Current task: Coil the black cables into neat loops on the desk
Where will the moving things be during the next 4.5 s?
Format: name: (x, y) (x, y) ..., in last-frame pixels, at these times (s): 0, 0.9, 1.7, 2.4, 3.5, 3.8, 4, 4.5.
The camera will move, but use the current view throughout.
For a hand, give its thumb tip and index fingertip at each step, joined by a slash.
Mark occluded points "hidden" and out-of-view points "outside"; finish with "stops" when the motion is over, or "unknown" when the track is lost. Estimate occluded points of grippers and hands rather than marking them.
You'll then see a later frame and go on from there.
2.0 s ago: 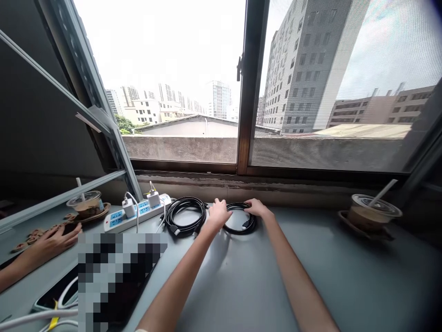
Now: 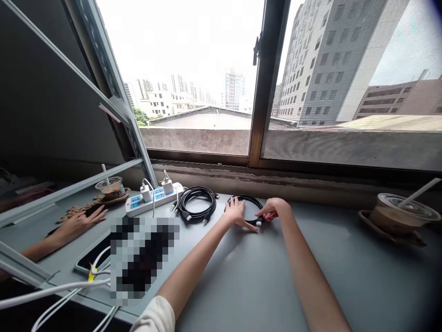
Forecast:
black HDMI cable: (197, 204) (196, 203) (195, 203) (198, 189) (223, 160) (229, 158) (239, 156) (229, 175)
left hand: (259, 232)/(244, 200) (214, 193)/(212, 194) (214, 192)/(206, 190) (214, 168)/(219, 170) (198, 135)/(204, 165) (193, 137)/(197, 155) (197, 143)/(205, 151) (227, 145)/(235, 156)
right hand: (256, 214)/(264, 219) (264, 178)/(266, 183) (262, 176)/(267, 181) (252, 183)/(257, 188) (260, 151)/(250, 154) (286, 136)/(268, 140) (301, 132)/(280, 136) (229, 164)/(221, 175)

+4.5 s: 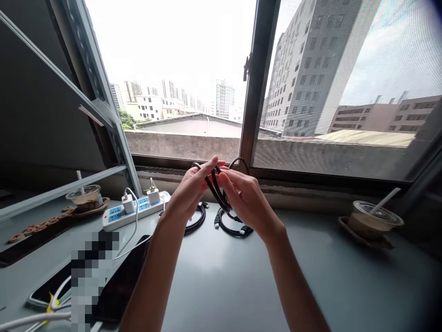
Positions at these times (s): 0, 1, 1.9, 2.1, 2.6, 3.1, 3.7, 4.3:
black HDMI cable: (222, 187) (215, 178) (222, 181) (219, 183) (217, 175) (218, 181) (225, 171) (237, 179)
left hand: (220, 157)/(228, 167) (213, 149)/(215, 163) (166, 144)/(175, 173) (164, 140)/(166, 182) (131, 137)/(157, 184) (185, 146)/(196, 190) (230, 165)/(232, 204) (253, 183)/(242, 201)
right hand: (223, 177)/(214, 187) (251, 169)/(256, 164) (305, 153)/(289, 146) (266, 163)/(261, 155) (255, 157)/(246, 160) (229, 166)/(223, 168) (236, 164)/(226, 166) (236, 181)/(229, 178)

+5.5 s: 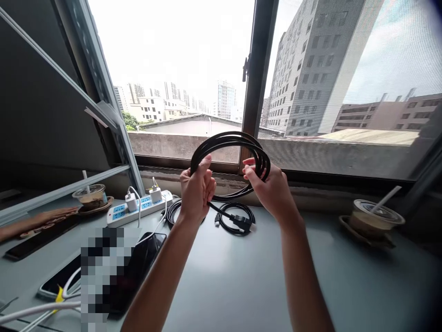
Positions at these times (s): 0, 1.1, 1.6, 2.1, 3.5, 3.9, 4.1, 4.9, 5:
black HDMI cable: (230, 168) (227, 174) (232, 183) (240, 190) (251, 182) (243, 205) (240, 213) (236, 217) (235, 217)
left hand: (212, 156)/(198, 189) (201, 148)/(196, 180) (212, 151)/(202, 183) (236, 171)/(232, 163) (232, 182)/(234, 176) (229, 201)/(229, 196) (226, 211)/(226, 207) (252, 222)/(245, 219) (251, 221)/(243, 224)
right hand: (246, 167)/(243, 166) (243, 168)/(234, 174) (250, 160)/(245, 145) unknown

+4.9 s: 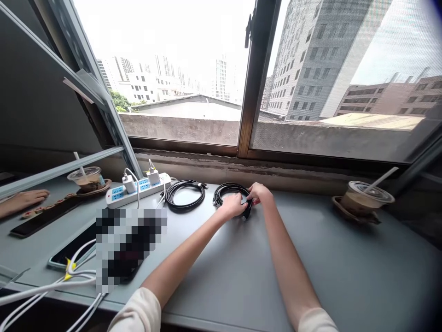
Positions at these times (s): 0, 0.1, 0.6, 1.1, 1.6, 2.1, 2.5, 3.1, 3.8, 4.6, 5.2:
left hand: (248, 202)/(242, 200) (248, 201)/(239, 205) (248, 202)/(238, 210) (248, 200)/(238, 208) (243, 200)/(236, 204) (248, 203)/(239, 206) (247, 211)/(243, 208) (240, 216)/(239, 209) (235, 220)/(234, 214) (242, 207)/(235, 204) (206, 197)/(200, 191)
right hand: (246, 194)/(249, 195) (246, 195)/(249, 196) (246, 196)/(249, 196) (247, 198)/(250, 199) (245, 197)/(249, 197) (245, 200)/(250, 202) (243, 203)/(246, 191) (251, 203)/(244, 202) (243, 211)/(238, 208) (240, 200)/(241, 198) (255, 188)/(255, 189)

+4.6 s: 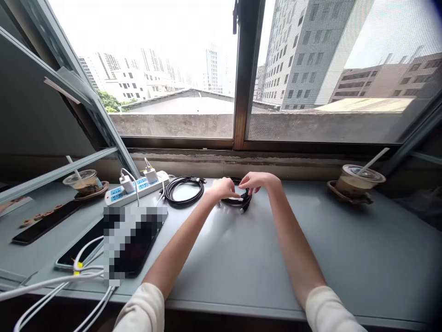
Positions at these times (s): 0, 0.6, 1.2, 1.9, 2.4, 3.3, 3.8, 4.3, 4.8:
black HDMI cable: (184, 191) (183, 192) (183, 189) (199, 154) (211, 155) (209, 160) (236, 146) (235, 149) (227, 160)
left hand: (241, 198)/(233, 196) (205, 191)/(199, 187) (197, 174)/(198, 181) (193, 125)/(199, 138) (222, 129)/(223, 138) (218, 137)/(217, 133) (179, 124)/(163, 106) (164, 116)/(151, 106) (188, 125)/(181, 115)
right hand: (238, 191)/(239, 189) (252, 179)/(252, 180) (251, 180)/(250, 178) (197, 191)/(198, 178) (210, 186)/(225, 181) (211, 154)/(217, 171) (321, 100)/(296, 110) unknown

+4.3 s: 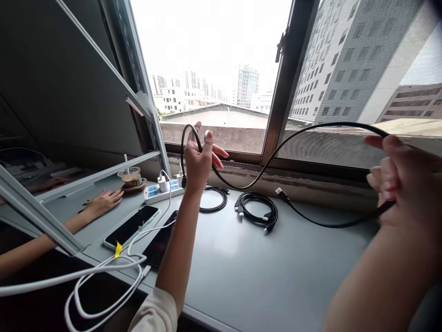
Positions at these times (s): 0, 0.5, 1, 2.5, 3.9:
black HDMI cable: (273, 166) (268, 177) (254, 185) (272, 162) (267, 155)
left hand: (215, 131)/(202, 121) (234, 141)/(225, 130) (259, 141)/(263, 145) (245, 147)/(238, 173) (244, 139)/(245, 155)

